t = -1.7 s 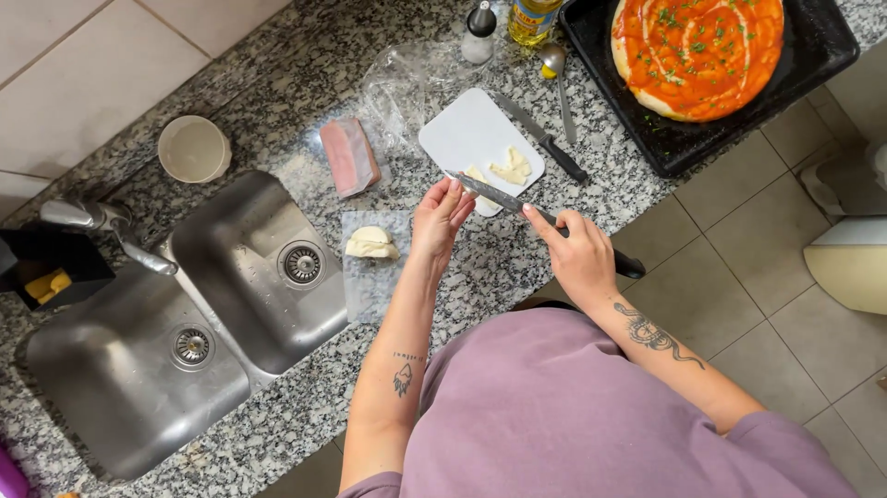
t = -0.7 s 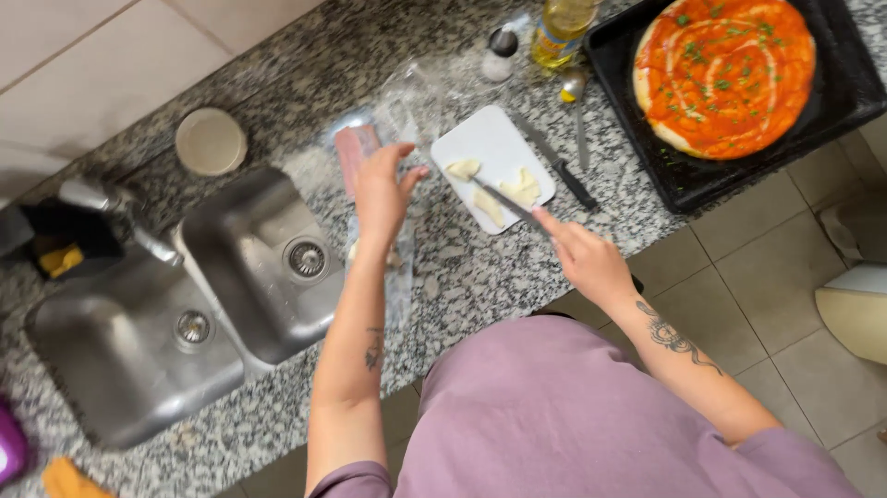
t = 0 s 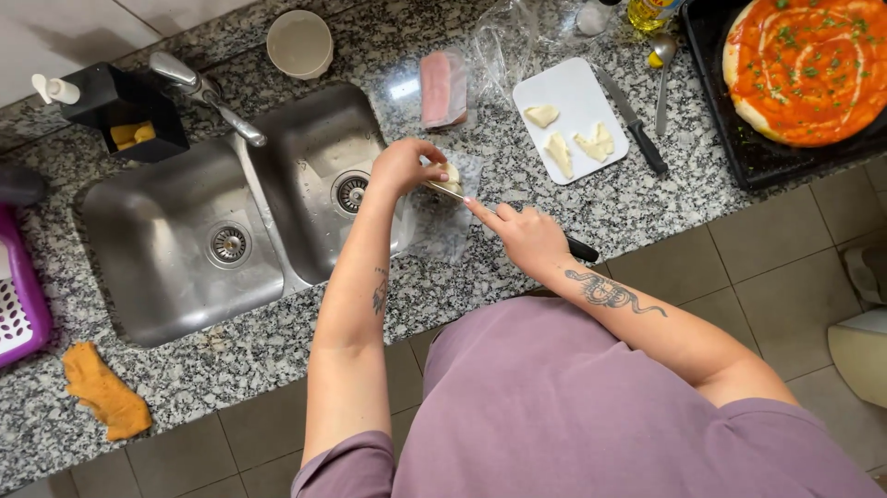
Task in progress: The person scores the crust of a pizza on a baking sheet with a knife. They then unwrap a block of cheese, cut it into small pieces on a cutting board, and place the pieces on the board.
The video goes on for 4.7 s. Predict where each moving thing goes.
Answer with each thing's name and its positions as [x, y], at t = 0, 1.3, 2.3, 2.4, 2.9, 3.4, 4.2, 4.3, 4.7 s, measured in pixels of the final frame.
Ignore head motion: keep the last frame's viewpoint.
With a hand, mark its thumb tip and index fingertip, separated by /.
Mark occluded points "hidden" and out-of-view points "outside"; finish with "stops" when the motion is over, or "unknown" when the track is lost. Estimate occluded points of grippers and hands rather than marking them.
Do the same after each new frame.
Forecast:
large black-handled chef's knife: [507, 219] [480, 217] [505, 223] [509, 224] [559, 237] [587, 193] [606, 181] [604, 180] [598, 180]
oblong white cheese slice: hidden hidden hidden hidden [487, 173] [518, 124] [534, 105] [537, 101] [547, 94]
left hand: [446, 177]/[445, 161] [448, 177]/[441, 162] [451, 185]/[439, 158] [450, 185]/[439, 159] [446, 145]/[447, 125] [523, 123]/[511, 112] [544, 107]/[524, 88] [546, 106]/[524, 82] [562, 110]/[533, 76]
right hand: [511, 226]/[471, 201] [494, 230]/[459, 201] [510, 227]/[478, 217] [514, 231]/[482, 221] [554, 240]/[543, 205] [592, 209]/[573, 179] [608, 194]/[590, 158] [604, 192]/[587, 156] [593, 189]/[595, 151]

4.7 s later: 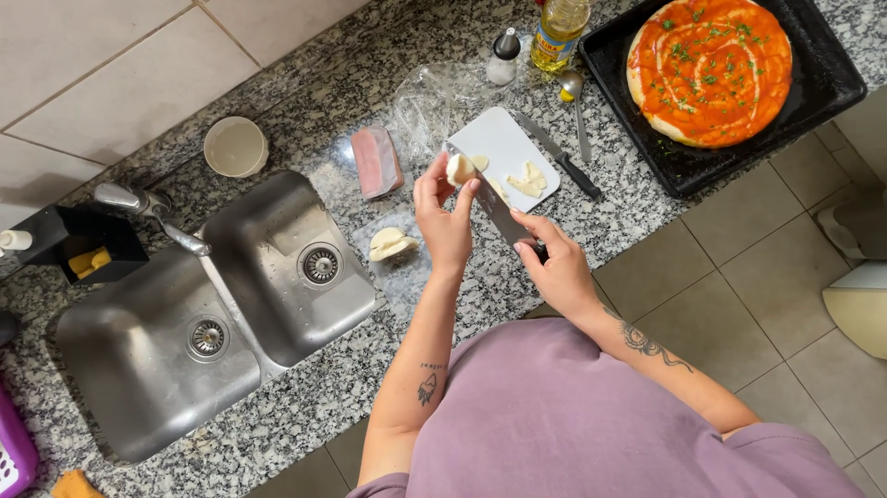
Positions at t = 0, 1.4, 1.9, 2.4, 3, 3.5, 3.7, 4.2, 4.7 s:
large black-handled chef's knife: [523, 238] [539, 229] [535, 227] [524, 233] [534, 229] [626, 166] [635, 163] [625, 158] [576, 205]
oblong white cheese slice: [459, 169] [459, 173] [464, 179] [452, 181] [464, 162] [496, 129] [498, 126] [497, 134] [497, 134]
left hand: [476, 180]/[442, 156] [448, 180]/[450, 157] [451, 182]/[457, 160] [437, 173]/[441, 158] [470, 165]/[469, 156] [504, 130]/[491, 123] [506, 131]/[492, 120] [480, 132]/[475, 112] [444, 130]/[434, 113]
right hand: [520, 246]/[512, 213] [544, 236]/[515, 219] [546, 235]/[516, 221] [525, 242]/[523, 204] [541, 232]/[537, 194] [627, 178]/[644, 144] [636, 176]/[652, 143] [628, 169]/[641, 135] [587, 216]/[581, 186]

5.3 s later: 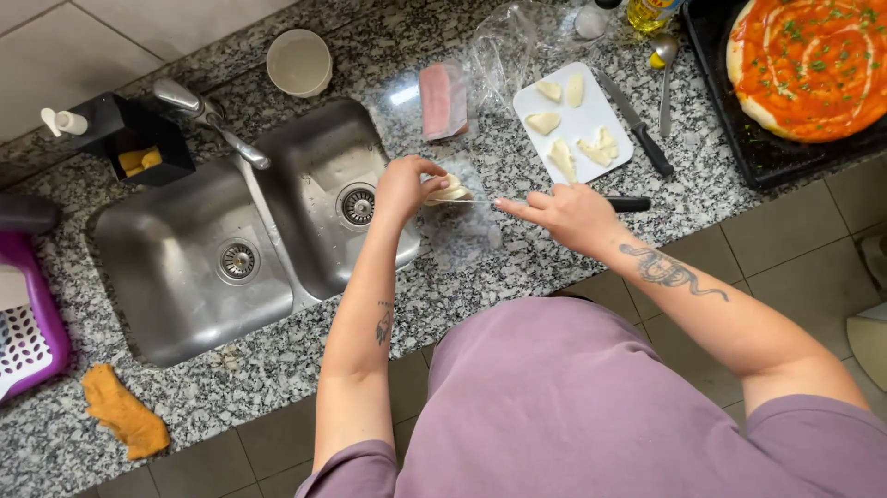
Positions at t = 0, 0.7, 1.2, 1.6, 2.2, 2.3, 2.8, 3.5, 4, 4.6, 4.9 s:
large black-handled chef's knife: [541, 203] [515, 219] [499, 233] [534, 244] [615, 216] [637, 200] [736, 163] [566, 196] [540, 186] [530, 198] [527, 209]
white cheese slice: hidden hidden [430, 204] [452, 193] [562, 146] [583, 143] [593, 116] stops
left hand: [448, 184]/[446, 178] [453, 190]/[450, 173] [451, 195]/[453, 173] [454, 166]/[457, 145] [566, 153]/[567, 141] [583, 150]/[584, 134] [598, 113]/[598, 101] [452, 178]/[453, 174] [461, 190]/[463, 181] stops
right hand: [553, 208]/[505, 202] [521, 226]/[478, 209] [497, 235]/[476, 212] [531, 243]/[513, 213] [616, 216]/[618, 176] [641, 198]/[650, 160] [734, 171]/[759, 136] [572, 199]/[528, 194] [551, 192]/[500, 189] [546, 202]/[496, 197] [531, 211]/[495, 196]

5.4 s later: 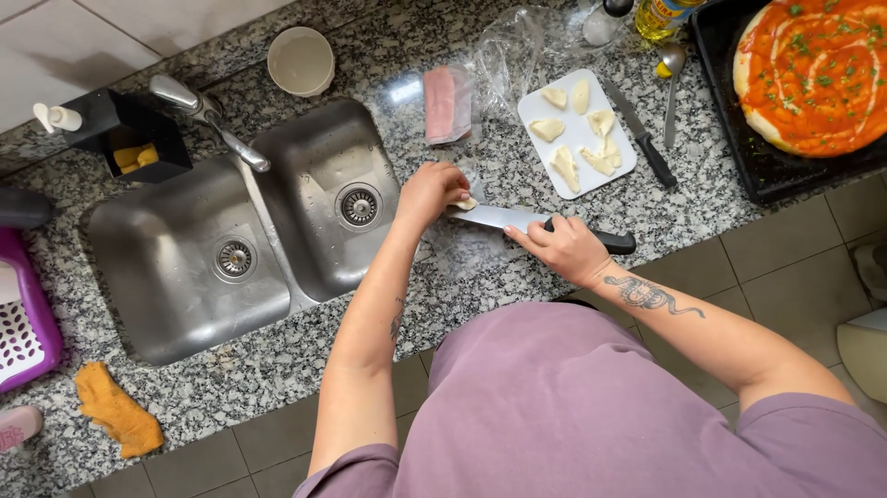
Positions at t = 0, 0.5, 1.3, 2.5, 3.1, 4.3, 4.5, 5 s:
large black-handled chef's knife: [538, 225] [580, 246] [626, 201] [632, 199] [535, 220] [529, 254] [557, 242] [621, 208]
white cheese slice: [467, 203] [509, 191] [550, 160] [578, 137] stops
white cheese slice: hidden hidden hidden hidden hidden [455, 212] [495, 176] [566, 142]
left hand: [469, 197]/[464, 192] [475, 166]/[479, 161] [553, 155]/[549, 150] [510, 138]/[505, 125] [464, 195]/[462, 182] [463, 185]/[465, 168] [473, 148]/[481, 136] [567, 153]/[550, 137]
right hand: [541, 233]/[509, 226] [580, 250]/[573, 222] [633, 223]/[616, 199] [639, 209]/[620, 191] [537, 228]/[497, 213] [533, 253]/[516, 229] [562, 247]/[552, 212] [626, 226]/[611, 189]

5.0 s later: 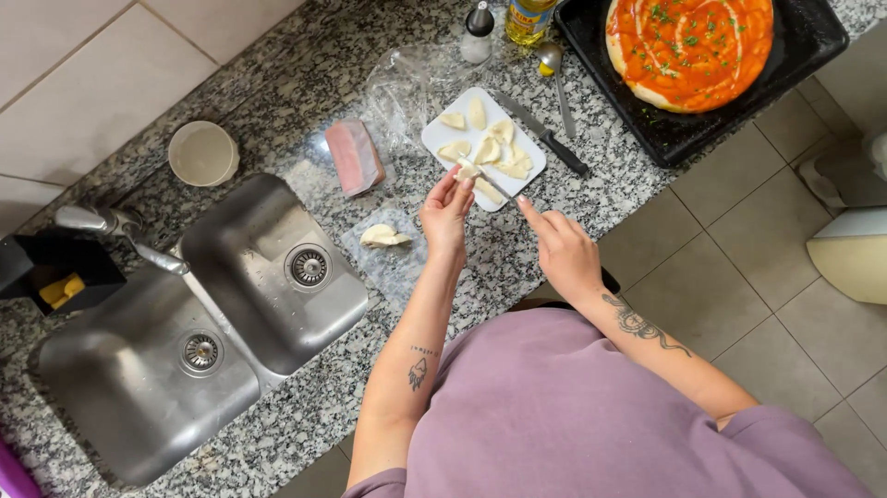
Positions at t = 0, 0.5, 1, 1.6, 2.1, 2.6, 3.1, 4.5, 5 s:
large black-handled chef's knife: [535, 219] [574, 155] [584, 153] [482, 222] [465, 228] [464, 246] [477, 271] [523, 212] [492, 233]
white cheese slice: [467, 170] [469, 149] [473, 129] stops
white cheese slice: hidden hidden hidden hidden hidden [399, 251] [401, 270] hidden [421, 182]
left hand: [472, 179]/[456, 167] [490, 145]/[485, 138] [477, 135]/[474, 112] [392, 226]/[391, 227] [399, 238]/[395, 232] [397, 237]/[393, 231] [396, 240]/[390, 232] [441, 236]/[435, 206] [408, 218]/[385, 186]
right hand: [545, 233]/[519, 204] [585, 177]/[576, 141] [593, 172]/[586, 139] [494, 220]/[450, 229] [482, 232]/[433, 239] [469, 248]/[430, 246] [482, 274]/[455, 273] [511, 216]/[493, 220] [501, 243]/[494, 212]

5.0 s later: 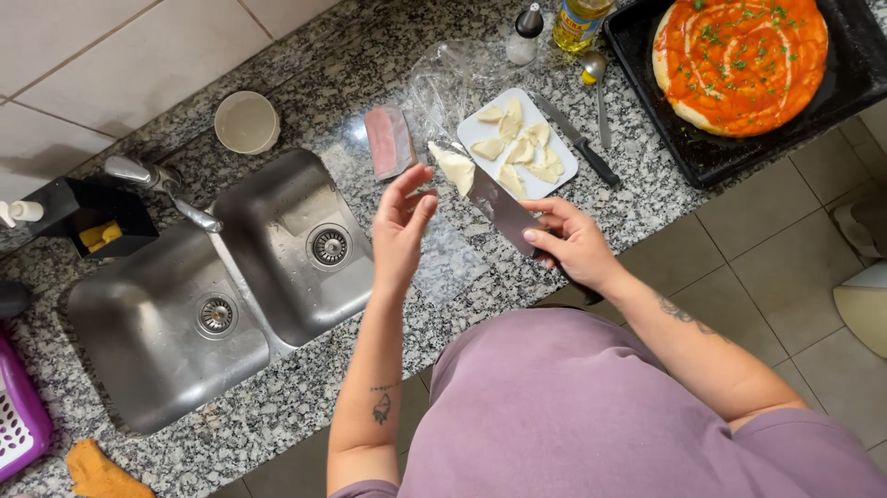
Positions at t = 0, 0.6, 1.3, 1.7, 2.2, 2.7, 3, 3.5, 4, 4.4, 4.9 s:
large black-handled chef's knife: [518, 225] [513, 230] [535, 224] [622, 156] [620, 174] [542, 222] [521, 237] [510, 246] [517, 240] [572, 186] [626, 151]
white cheese slice: [455, 169] [436, 165] [455, 170] [492, 168] [519, 167] [524, 174] stops
thin white cheese scrap: hidden hidden hidden [587, 75] [580, 83] [462, 145] [438, 169] [438, 183] [446, 182] [469, 158] [483, 126]
left hand: [440, 199]/[422, 166] [457, 179]/[430, 163] [463, 175]/[456, 167] [503, 170]/[497, 159] [545, 158]/[533, 141] [467, 147]/[486, 134] [445, 173]/[466, 155] [430, 181]/[452, 163] [453, 188]/[448, 175] [466, 159]/[464, 158] [487, 126]/[474, 123]
right hand: [526, 236]/[523, 205] [520, 237]/[509, 213] [542, 231]/[534, 207] [630, 188]/[635, 156] [628, 191]/[638, 161] [553, 229]/[549, 207] [535, 248]/[530, 223] [522, 255]/[515, 233] [526, 242]/[517, 224] [576, 185]/[578, 172] [632, 155]/[638, 143]

